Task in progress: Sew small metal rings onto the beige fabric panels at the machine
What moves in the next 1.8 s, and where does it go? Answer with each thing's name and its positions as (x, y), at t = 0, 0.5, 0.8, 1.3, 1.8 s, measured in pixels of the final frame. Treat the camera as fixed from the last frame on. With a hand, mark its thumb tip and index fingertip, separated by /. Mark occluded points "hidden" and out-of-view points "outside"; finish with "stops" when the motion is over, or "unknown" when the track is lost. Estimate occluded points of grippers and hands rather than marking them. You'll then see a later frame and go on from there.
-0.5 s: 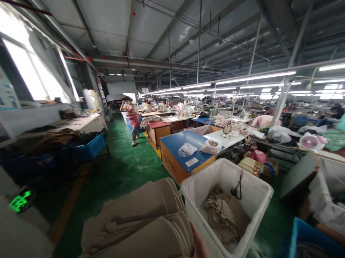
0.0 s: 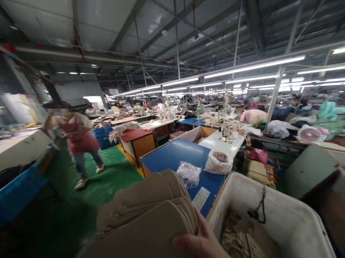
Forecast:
stack of beige fabric panels: (144, 221) (176, 150) (186, 145) (197, 155) (197, 150)
right hand: (181, 242)/(176, 203) (182, 147)/(187, 144) (192, 138)/(195, 139) (204, 150)/(206, 152) (203, 147)/(206, 149)

